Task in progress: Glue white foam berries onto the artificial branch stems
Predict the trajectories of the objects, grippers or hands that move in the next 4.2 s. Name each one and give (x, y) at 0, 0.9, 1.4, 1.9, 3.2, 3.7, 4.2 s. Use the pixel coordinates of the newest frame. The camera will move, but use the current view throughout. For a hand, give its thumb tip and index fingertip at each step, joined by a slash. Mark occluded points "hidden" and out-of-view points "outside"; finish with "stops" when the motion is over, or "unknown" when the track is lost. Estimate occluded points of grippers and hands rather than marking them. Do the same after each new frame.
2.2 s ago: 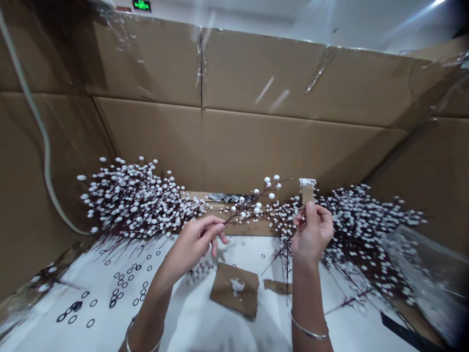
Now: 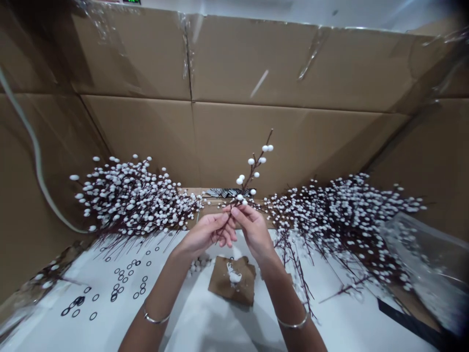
brown branch with white berries: (248, 180) (257, 168) (224, 179) (228, 178) (225, 180) stops
left hand: (229, 214)/(233, 227) (205, 233)/(206, 234) (217, 204)/(217, 202) (221, 206)/(220, 205) stops
right hand: (233, 210)/(229, 212) (251, 202)/(247, 205) (230, 213)/(231, 220) stops

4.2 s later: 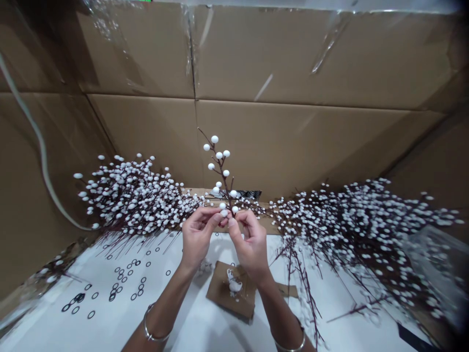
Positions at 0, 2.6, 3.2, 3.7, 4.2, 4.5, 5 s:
brown branch with white berries: (224, 182) (266, 175) (251, 179) (273, 189) (259, 195) (253, 193) (220, 212)
white foam berry: (223, 205) (250, 198) hidden hidden hidden hidden hidden
left hand: (222, 214)/(221, 211) (241, 339)/(241, 326) (234, 234)/(239, 239) (209, 236)/(210, 243) (205, 257)/(199, 258) (208, 236)/(209, 235) (197, 212)/(197, 204)
right hand: (231, 222)/(231, 226) (256, 209)/(253, 212) (255, 216)/(254, 195) (263, 208)/(266, 202) (256, 208)/(257, 205) (250, 209)/(250, 208) (218, 225)/(216, 218)

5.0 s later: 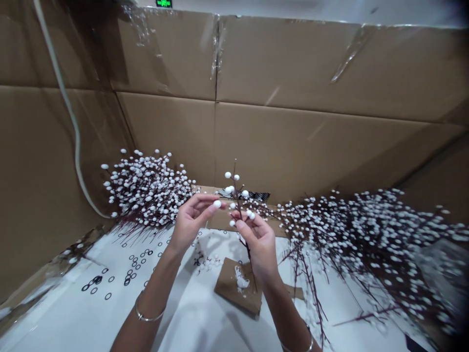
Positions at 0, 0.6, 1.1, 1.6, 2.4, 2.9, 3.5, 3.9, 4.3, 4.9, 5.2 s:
brown branch with white berries: (240, 208) (242, 208) (242, 208) (242, 209) (244, 208) (244, 207) (253, 205) (256, 206) (270, 216) (271, 220) (265, 219)
white foam berry: (217, 204) (230, 208) (230, 210) (231, 211) (232, 212) (233, 212) (244, 204) hidden hidden hidden hidden
left hand: (218, 207)/(217, 199) (230, 212)/(228, 206) (230, 215)/(228, 208) (230, 216)/(228, 209) (232, 217)/(230, 211) (234, 216)/(231, 211) (240, 225)/(244, 213) (250, 241)/(252, 252) (247, 242)/(247, 246) (214, 258)/(217, 255) (219, 237)/(219, 235)
right hand: (238, 220)/(235, 214) (239, 220)/(238, 214) (239, 221)/(239, 217) (238, 223)/(240, 217) (240, 220)/(240, 216) (241, 218)/(240, 215) (249, 211)/(248, 207) (260, 216)/(253, 202) (284, 204)/(283, 204) (280, 205)/(280, 204) (270, 206)/(270, 205)

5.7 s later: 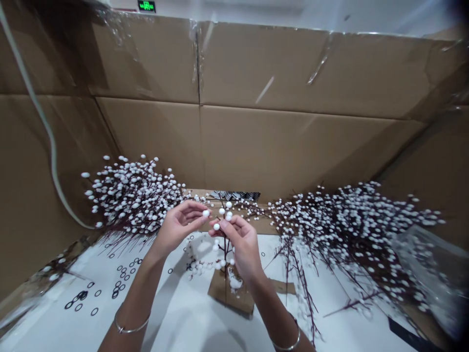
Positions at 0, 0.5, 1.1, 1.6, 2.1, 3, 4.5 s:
brown branch with white berries: (226, 235) (227, 236) (226, 237) (226, 237) (227, 237) (226, 233) (231, 259)
white foam berry: (206, 213) (214, 214) (215, 217) (214, 217) (216, 217) (224, 215) hidden
left hand: (207, 218)/(206, 210) (216, 221)/(209, 215) (218, 223)/(209, 218) (212, 219)/(207, 217) (215, 221)/(209, 219) (228, 239)/(228, 243) (217, 218)/(219, 216)
right hand: (223, 222)/(219, 225) (222, 225)/(228, 232) (222, 225)/(227, 233) (221, 224)/(224, 229) (223, 224)/(223, 227) (227, 235)/(231, 203) (235, 216)/(231, 226)

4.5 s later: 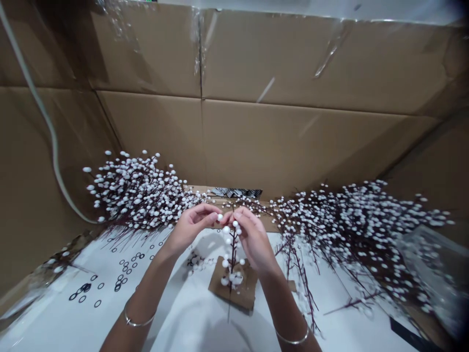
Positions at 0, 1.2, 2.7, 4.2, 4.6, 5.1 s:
brown branch with white berries: (232, 256) (229, 256) (228, 258) (117, 173) (118, 172) (119, 170)
left hand: (218, 215)/(221, 213) (216, 209)/(215, 208) (221, 214)/(218, 212) (124, 162)/(111, 164) (131, 159)/(129, 154) (178, 208)/(180, 205)
right hand: (236, 213)/(233, 223) (225, 218)/(222, 229) (225, 219)/(222, 227) (246, 210)/(242, 201) (284, 201)/(284, 198) (286, 205)/(290, 201)

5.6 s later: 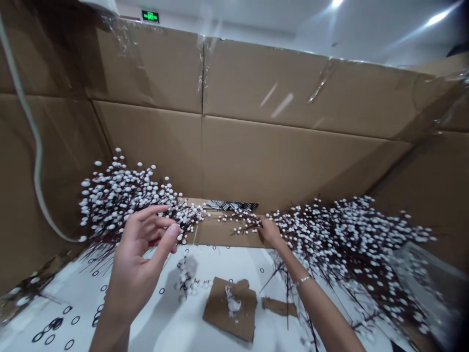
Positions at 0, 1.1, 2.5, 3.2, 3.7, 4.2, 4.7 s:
cardboard glue applicator strip: (237, 287) (237, 287) (240, 287) (243, 228) (240, 219) (237, 221) (236, 221)
brown branch with white berries: (242, 216) (244, 205) (246, 208) (227, 190) (226, 186) (232, 188) (231, 188)
left hand: (177, 229)/(167, 209) (222, 234)/(223, 240) (223, 235)/(225, 241) (215, 225)/(216, 228) (216, 225)/(218, 228) (219, 228)/(222, 233) (219, 228)/(222, 233)
right hand: (257, 224)/(258, 220) (248, 271)/(242, 268) (244, 283)/(248, 280) (249, 234)/(248, 238) (246, 230)/(248, 227) (243, 232)/(245, 230) (242, 232)/(244, 230)

